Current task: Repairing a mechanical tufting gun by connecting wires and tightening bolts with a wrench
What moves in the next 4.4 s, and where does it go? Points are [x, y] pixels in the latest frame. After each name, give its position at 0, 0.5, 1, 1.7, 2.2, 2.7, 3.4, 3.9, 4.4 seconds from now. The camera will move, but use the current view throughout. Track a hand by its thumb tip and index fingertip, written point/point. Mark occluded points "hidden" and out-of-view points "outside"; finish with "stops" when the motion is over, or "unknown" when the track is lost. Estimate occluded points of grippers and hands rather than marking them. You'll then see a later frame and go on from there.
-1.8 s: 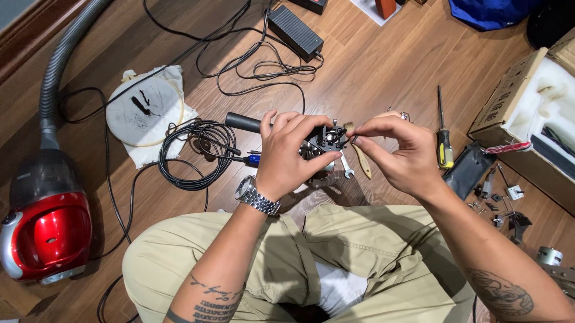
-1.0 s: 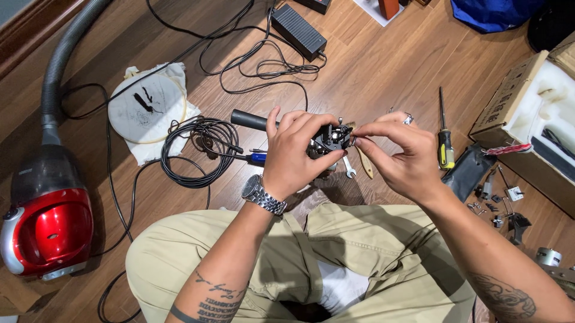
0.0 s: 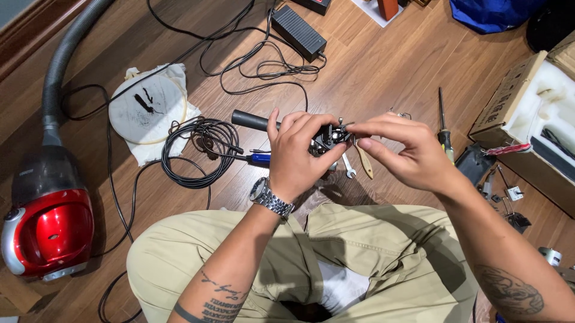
tufting gun with black handle: [318, 147] [320, 146] [325, 146] [328, 145] [327, 145] [329, 137] [327, 140] stops
small black hex key: [351, 136] hidden hidden [518, 124] [406, 150] stops
left hand: [345, 147]/[337, 124] [346, 151]/[337, 126] [348, 151]/[339, 126] [326, 155]/[320, 114] [335, 157]/[330, 122] [343, 151]/[332, 116] [341, 154]/[332, 119] [342, 155]/[331, 120] [345, 156]/[334, 118]
right hand: [361, 140]/[350, 131] [356, 146]/[351, 138] [360, 145]/[353, 135] [401, 114]/[407, 101] [386, 154]/[385, 151] [411, 128]/[411, 121] [398, 131]/[403, 129] [394, 135]/[396, 129] [392, 141]/[394, 133]

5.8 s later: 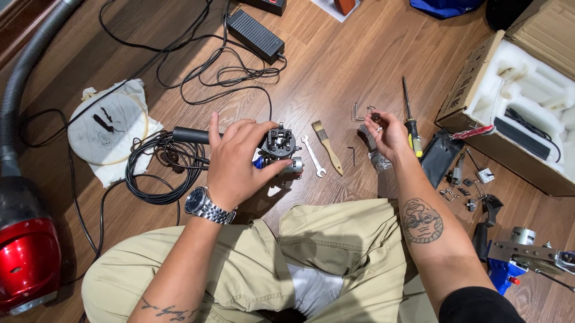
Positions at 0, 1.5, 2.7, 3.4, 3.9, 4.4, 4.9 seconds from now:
U-shaped metal wire foot: [357, 112] [298, 145] [301, 145] [284, 117] [301, 116] [305, 120] [304, 124]
small dark metal clamp block: [376, 117] [292, 161] [277, 151] [277, 150] [260, 145] [267, 143] [271, 145]
left hand: [288, 165]/[276, 125] [283, 159]/[286, 146] [262, 163]/[270, 146] [268, 152]/[270, 140] [251, 145]/[258, 137] [260, 143]/[266, 137] [266, 149]/[272, 141]
right hand: [382, 114]/[375, 110] [296, 173]/[297, 155] [292, 163]/[290, 142] [274, 165]/[279, 147] [300, 114]/[295, 103] [313, 121]/[308, 116] [310, 127]/[304, 116]

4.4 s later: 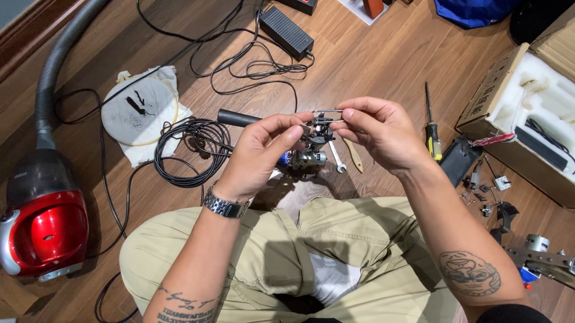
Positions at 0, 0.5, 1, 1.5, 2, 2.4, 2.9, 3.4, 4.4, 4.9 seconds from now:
small dark metal clamp block: [305, 129] [308, 132] [311, 136] [315, 134] [322, 138] [313, 136] [293, 122] [300, 121] [304, 122] [305, 121]
left hand: [299, 128]/[304, 124] [304, 135]/[308, 128] [305, 137]/[310, 131] [311, 137]/[316, 132] [318, 143]/[322, 137] [311, 141]/[316, 137] [284, 121]/[288, 116] [294, 123]/[294, 108] [295, 129]/[301, 110] [294, 124]/[303, 113]
right hand: [347, 113]/[342, 107] [344, 118]/[338, 108] [320, 142]/[329, 107] [316, 130]/[319, 108] [320, 126]/[320, 107] [316, 129]/[318, 106] [315, 131]/[313, 111] stops

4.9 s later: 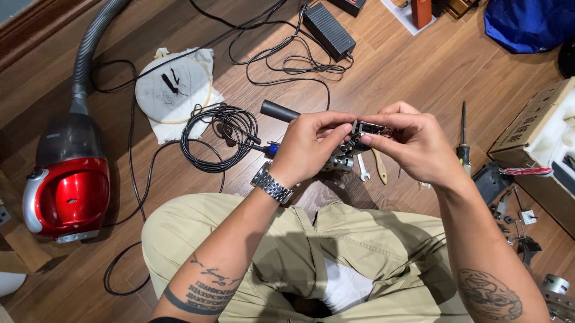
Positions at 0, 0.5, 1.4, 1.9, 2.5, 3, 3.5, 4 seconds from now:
left hand: [343, 128]/[353, 118] [347, 132]/[355, 119] [350, 132]/[350, 124] [348, 129]/[350, 120] [354, 134]/[353, 107] [352, 126]/[349, 108] [351, 131]/[346, 101] [347, 122]/[342, 103]

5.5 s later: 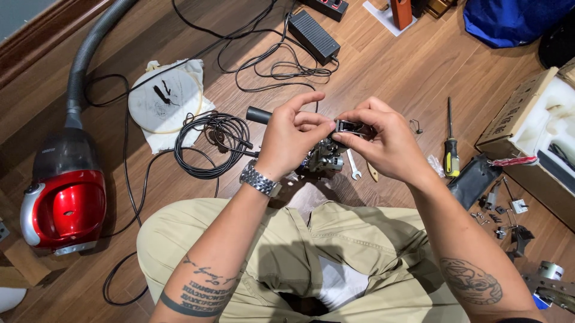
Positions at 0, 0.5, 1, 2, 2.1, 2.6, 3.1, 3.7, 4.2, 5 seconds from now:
left hand: [331, 128]/[323, 97] [330, 120]/[319, 98] [329, 123]/[318, 102] [331, 125]/[322, 99] [331, 126]/[322, 98] [331, 128]/[327, 96] [332, 138]/[340, 117] [335, 136]/[341, 116] [335, 136]/[342, 115] [335, 137]/[340, 111]
right hand: [339, 140]/[339, 120] [338, 139]/[338, 121] [338, 139]/[339, 121] [339, 139]/[339, 121] [339, 139]/[339, 121] [339, 139]/[340, 119] [350, 141]/[351, 120] [348, 137]/[351, 118] [348, 138]/[349, 116] [344, 137]/[346, 115]

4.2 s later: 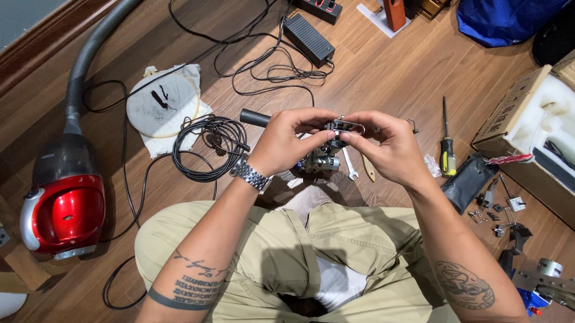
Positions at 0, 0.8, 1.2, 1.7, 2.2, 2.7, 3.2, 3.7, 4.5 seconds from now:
tufting gun with black handle: [319, 156] [319, 156] [319, 156] [319, 156] [319, 156] [319, 156] [325, 152] [325, 150] [306, 117]
small black hex key: hidden hidden hidden hidden hidden [391, 167] [389, 162] [387, 154] [331, 123]
U-shaped metal wire foot: [353, 127] [354, 127] [353, 127] [353, 128] [353, 129] [359, 132] [359, 136] [357, 130] [321, 92]
small dark metal clamp block: [332, 126] [333, 127] [332, 128] [331, 128] [332, 129] [337, 131] [336, 134] [334, 129] [306, 104]
left hand: [329, 136]/[335, 116] [330, 138]/[334, 112] [326, 140]/[332, 112] [321, 133]/[323, 127] [322, 131]/[325, 130] [321, 136]/[330, 119] [335, 157]/[342, 125] [335, 154]/[339, 130] [326, 120]/[301, 107]
right hand: [342, 139]/[343, 117] [338, 138]/[339, 116] [337, 136]/[338, 118] [338, 137]/[337, 119] [338, 138]/[339, 121] [391, 107]/[383, 91] [386, 167]/[392, 162] [384, 161]/[389, 160] [331, 131]/[333, 121]

